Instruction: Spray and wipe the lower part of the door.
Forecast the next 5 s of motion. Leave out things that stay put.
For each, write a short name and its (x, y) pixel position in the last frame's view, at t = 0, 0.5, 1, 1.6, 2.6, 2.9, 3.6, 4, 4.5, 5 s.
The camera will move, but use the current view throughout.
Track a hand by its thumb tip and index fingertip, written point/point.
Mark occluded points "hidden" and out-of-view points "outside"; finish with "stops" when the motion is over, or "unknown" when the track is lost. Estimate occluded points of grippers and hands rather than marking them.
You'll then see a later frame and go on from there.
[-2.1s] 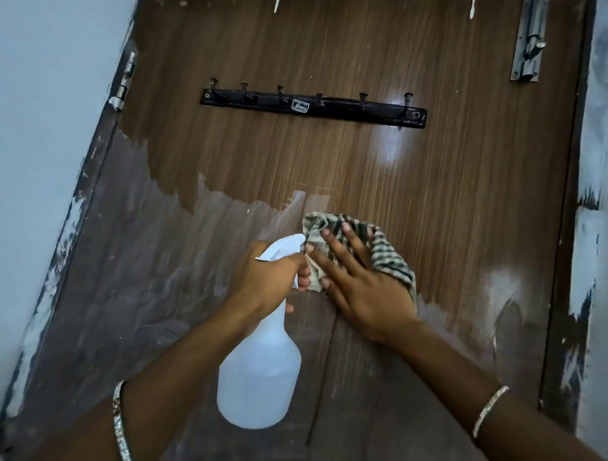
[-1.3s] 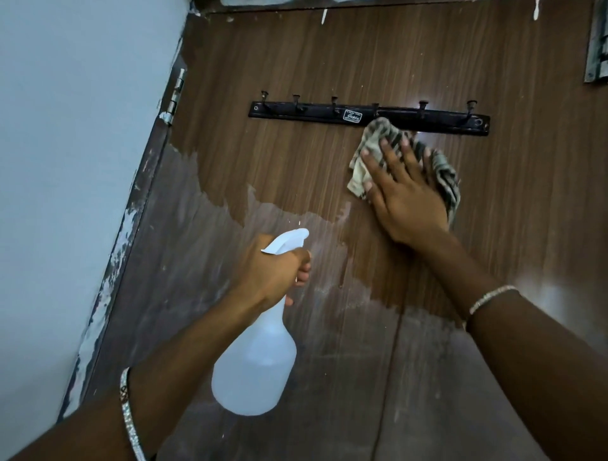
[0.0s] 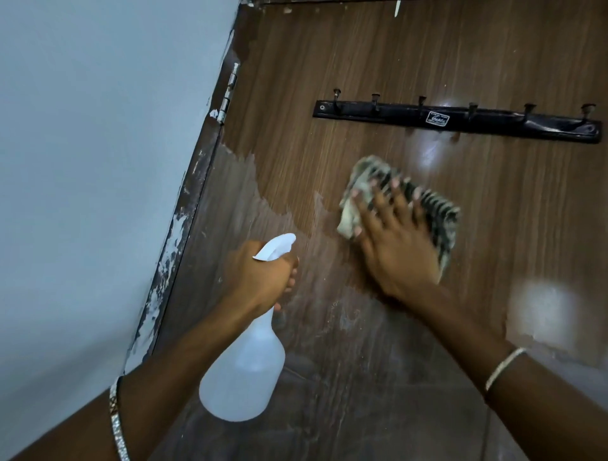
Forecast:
white plastic spray bottle: (251, 344) (230, 330) (205, 325) (167, 321) (127, 302) (123, 291) (115, 281) (119, 288) (115, 295) (109, 291)
green and white checked cloth: (399, 211) (359, 174) (347, 157) (313, 168) (255, 213) (261, 148) (226, 211) (244, 145) (228, 190) (213, 258)
left hand: (290, 250)/(291, 267) (270, 242)/(272, 256) (247, 242)/(249, 254) (218, 236)/(217, 249) (172, 225)/(176, 233) (165, 219)/(170, 227) (156, 210)/(163, 219) (160, 216)/(165, 223) (160, 227)/(165, 234) (155, 219)/(161, 224)
right hand: (361, 225)/(363, 188) (325, 189)/(325, 156) (314, 166)/(313, 135) (282, 177)/(282, 149) (224, 225)/(221, 201) (227, 159)/(232, 133) (195, 219)/(197, 189) (212, 148)/(220, 125) (198, 194)/(204, 166) (181, 271)/(185, 236)

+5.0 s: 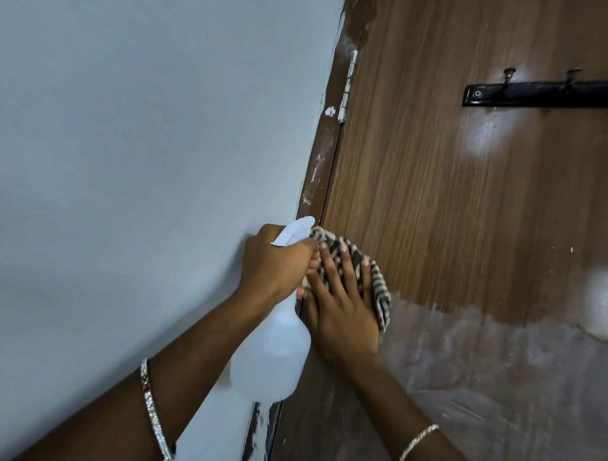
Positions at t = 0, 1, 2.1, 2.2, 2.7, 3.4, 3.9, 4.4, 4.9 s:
white plastic spray bottle: (276, 327) (300, 347) (357, 382) (367, 394) (425, 409) outside outside outside outside
green and white checked cloth: (347, 276) (488, 273) (446, 232) (525, 239) (533, 243) outside outside outside outside
left hand: (309, 242)/(318, 247) (336, 256)/(340, 265) (380, 283)/(386, 288) (389, 291)/(394, 297) (451, 302)/(443, 305) outside outside outside outside
right hand: (310, 290)/(315, 253) (434, 258)/(463, 226) (406, 255)/(408, 216) (474, 263)/(483, 219) (476, 250)/(490, 211) (607, 285)/outside outside outside outside

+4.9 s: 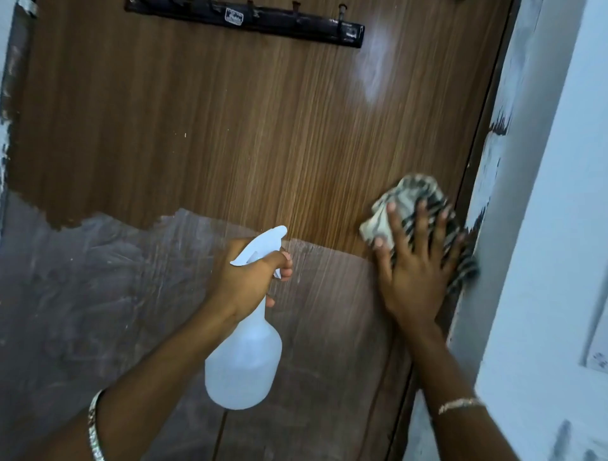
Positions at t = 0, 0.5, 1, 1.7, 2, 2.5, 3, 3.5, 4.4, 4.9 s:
white plastic spray bottle: (248, 335) (262, 360) (249, 401) (225, 393) (209, 405) (198, 408) (185, 402) (141, 402) (88, 364) (48, 356)
green and white checked cloth: (420, 231) (428, 167) (402, 277) (389, 181) (331, 273) (352, 184) (322, 210) (277, 269) (250, 163) (203, 227)
left hand: (280, 247)/(285, 250) (300, 273)/(300, 277) (292, 308)/(293, 322) (266, 298)/(259, 313) (249, 307)/(234, 310) (242, 306)/(236, 299) (231, 303)/(233, 308) (191, 299)/(179, 304) (140, 274)/(133, 285) (104, 267)/(90, 272)
right hand: (385, 240)/(403, 207) (392, 176)/(406, 143) (377, 285)/(387, 253) (357, 190)/(368, 158) (297, 289)/(305, 255) (317, 200)/(326, 164) (289, 235)/(288, 197) (246, 291)/(244, 256) (219, 181)/(224, 145) (172, 251)/(168, 215)

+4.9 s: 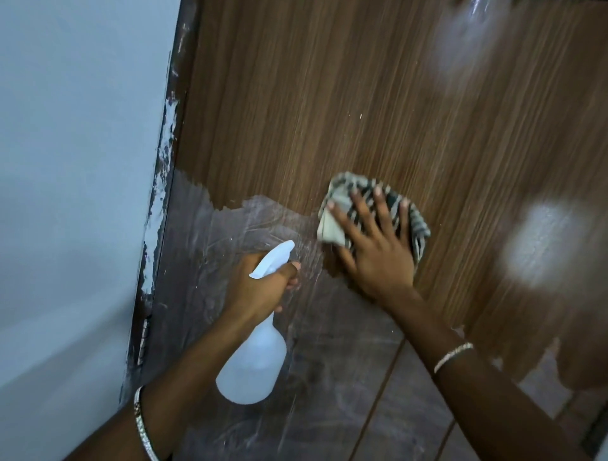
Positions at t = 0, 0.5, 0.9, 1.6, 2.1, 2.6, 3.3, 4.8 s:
white plastic spray bottle: (260, 337) (246, 328) (232, 320) (190, 303) (156, 297) (139, 305) (105, 307) (83, 305)
green and white checked cloth: (373, 217) (339, 227) (366, 136) (306, 140) (278, 170) (248, 229) (218, 203) (192, 182)
left hand: (293, 254)/(285, 259) (277, 253)/(270, 256) (258, 248)/(253, 255) (220, 231)/(215, 236) (191, 226)/(187, 229) (177, 234)/(172, 234) (144, 234)/(143, 235) (123, 245)/(124, 249)
right hand: (337, 239)/(338, 202) (309, 249)/(309, 213) (332, 151)/(344, 114) (275, 157)/(282, 119) (249, 189)/(246, 152) (226, 245)/(215, 213) (193, 220)/(184, 187) (165, 194)/(167, 162)

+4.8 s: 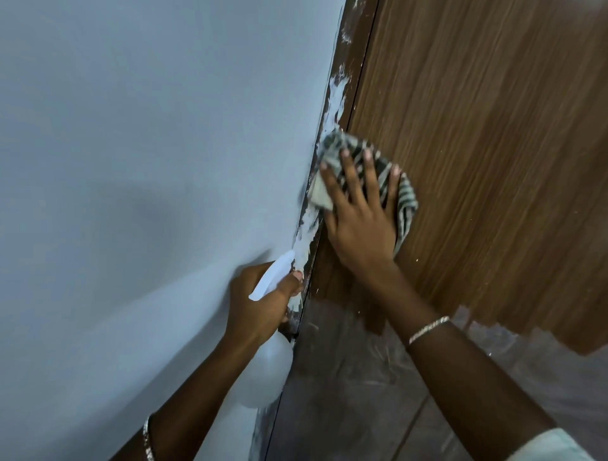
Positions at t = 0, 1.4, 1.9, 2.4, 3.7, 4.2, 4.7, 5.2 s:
white plastic spray bottle: (268, 347) (303, 360) (312, 372) (350, 410) outside outside outside outside
green and white checked cloth: (364, 185) hidden (400, 208) (451, 225) outside outside outside outside
left hand: (295, 271)/(298, 276) (330, 288)/(324, 304) (340, 291)/(327, 298) (386, 314)/(376, 328) (575, 372)/(575, 371) outside outside outside

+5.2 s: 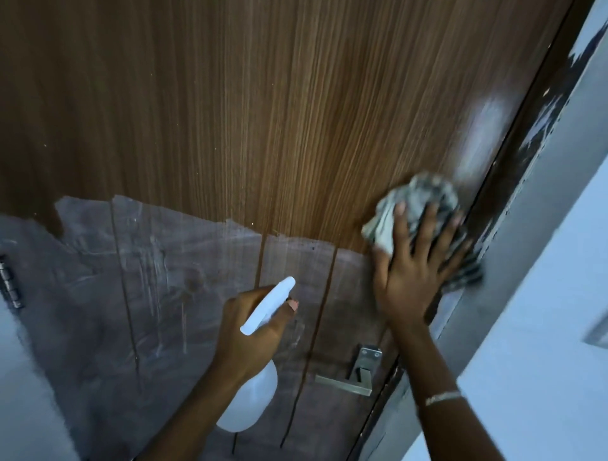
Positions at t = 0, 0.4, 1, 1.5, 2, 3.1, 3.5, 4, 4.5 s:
white plastic spray bottle: (256, 378) (263, 402) (259, 402) (238, 398) (229, 394) (187, 391) (151, 416) (104, 426) (74, 400)
green and white checked cloth: (422, 230) (438, 237) (360, 250) (336, 291) (320, 294) (276, 207) (262, 242) (226, 276) (204, 254)
left hand: (295, 299)/(294, 299) (305, 317)/(298, 340) (287, 320)/(287, 322) (269, 315)/(267, 311) (253, 310)/(245, 323) (207, 304)/(204, 308) (174, 322)/(170, 332) (137, 328)/(130, 333) (110, 306)/(96, 319)
right hand: (383, 239)/(409, 206) (405, 239)/(428, 207) (323, 269)/(325, 234) (315, 310)/(300, 281) (302, 314)/(287, 286) (250, 227)/(248, 188) (238, 261)/(228, 226) (214, 296)/(188, 268) (191, 275)/(167, 243)

